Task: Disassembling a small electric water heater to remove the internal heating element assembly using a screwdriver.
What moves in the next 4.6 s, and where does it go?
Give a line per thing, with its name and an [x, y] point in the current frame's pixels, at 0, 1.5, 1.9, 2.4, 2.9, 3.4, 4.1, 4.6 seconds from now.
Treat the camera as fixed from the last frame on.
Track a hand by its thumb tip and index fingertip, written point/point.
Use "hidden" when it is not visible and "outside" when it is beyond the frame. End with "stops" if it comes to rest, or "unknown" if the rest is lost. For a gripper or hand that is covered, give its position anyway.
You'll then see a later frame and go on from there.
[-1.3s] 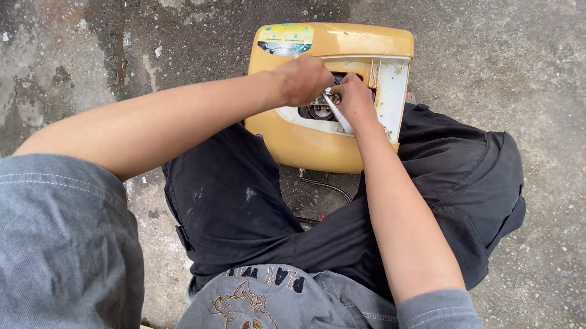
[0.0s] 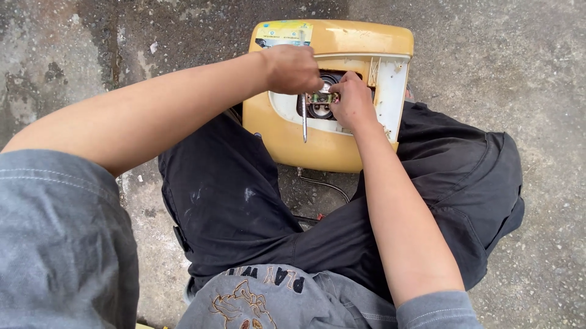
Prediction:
metal T-handle socket wrench: [304, 91] [312, 88] [313, 81] [310, 91] [311, 90] [300, 88] [316, 94] [302, 93]
left hand: [307, 84]/[301, 83] [321, 85]/[317, 83] [307, 79]/[302, 80] [315, 88]/[303, 90] [314, 87]/[303, 85] [306, 83]/[298, 87] [324, 96]/[309, 95] [305, 86]/[295, 88]

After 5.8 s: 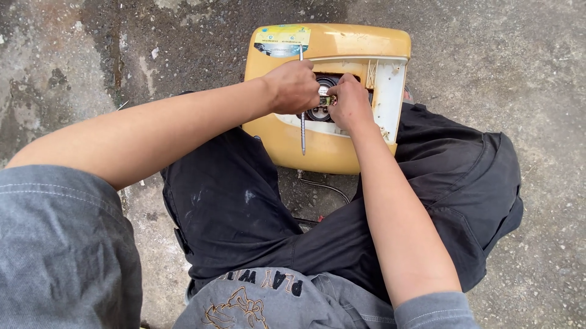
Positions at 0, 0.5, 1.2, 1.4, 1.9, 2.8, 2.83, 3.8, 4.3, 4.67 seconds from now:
metal T-handle socket wrench: [302, 98] [301, 96] [305, 85] [298, 96] [307, 96] [303, 90] [305, 95] [303, 90] [302, 98] [307, 93]

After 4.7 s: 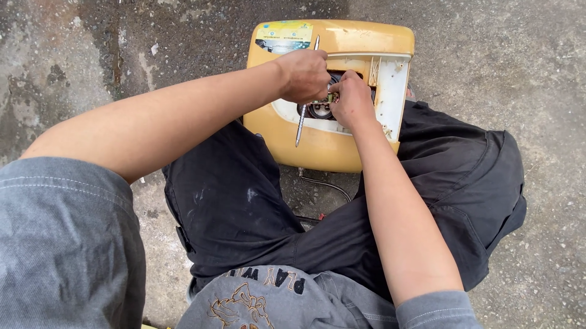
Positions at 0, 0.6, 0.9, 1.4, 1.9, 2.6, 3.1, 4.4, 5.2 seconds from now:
metal T-handle socket wrench: [308, 90] [297, 100] [299, 98] [302, 95] [308, 94] [272, 75] [291, 86] [312, 100] [313, 102]
left hand: [308, 82]/[292, 84] [300, 95]/[293, 100] [302, 96]/[289, 101] [305, 90]/[294, 95] [305, 90]/[299, 91] [270, 66]/[272, 73] [288, 76]/[285, 83] [316, 92]/[306, 95] [314, 93]/[307, 95]
right hand: [337, 105]/[331, 95] [335, 107]/[330, 95] [338, 105]/[331, 96] [337, 105]/[332, 95] [337, 103]/[332, 94] [331, 97]/[342, 99] [346, 101]/[349, 97] [378, 133]/[386, 105] [372, 132]/[384, 103]

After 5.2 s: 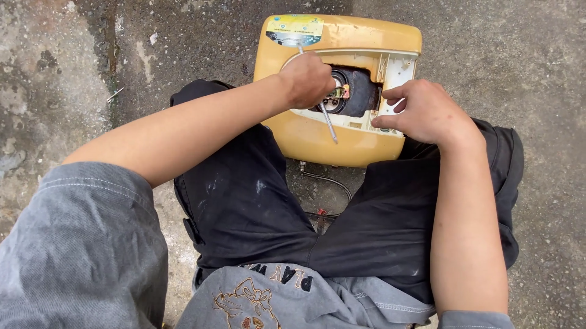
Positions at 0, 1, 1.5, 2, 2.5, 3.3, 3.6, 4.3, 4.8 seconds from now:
metal T-handle socket wrench: [318, 93] [319, 84] [312, 91] [318, 85] [325, 85] [323, 73] [326, 84] [321, 87] [317, 90]
right hand: [381, 126]/[392, 98] [377, 123]/[388, 96] [377, 124]/[389, 99] [376, 124]/[387, 99] [375, 123]/[388, 98] [367, 119]/[384, 96] [365, 118]/[383, 96] [367, 123]/[382, 95] [368, 124]/[383, 96]

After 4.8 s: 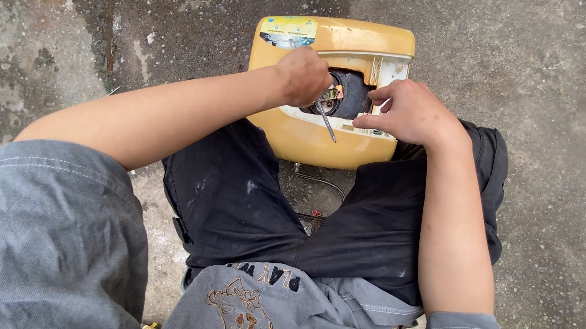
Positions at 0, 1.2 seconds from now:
right hand: [362, 127]/[378, 99] [331, 111]/[337, 111]

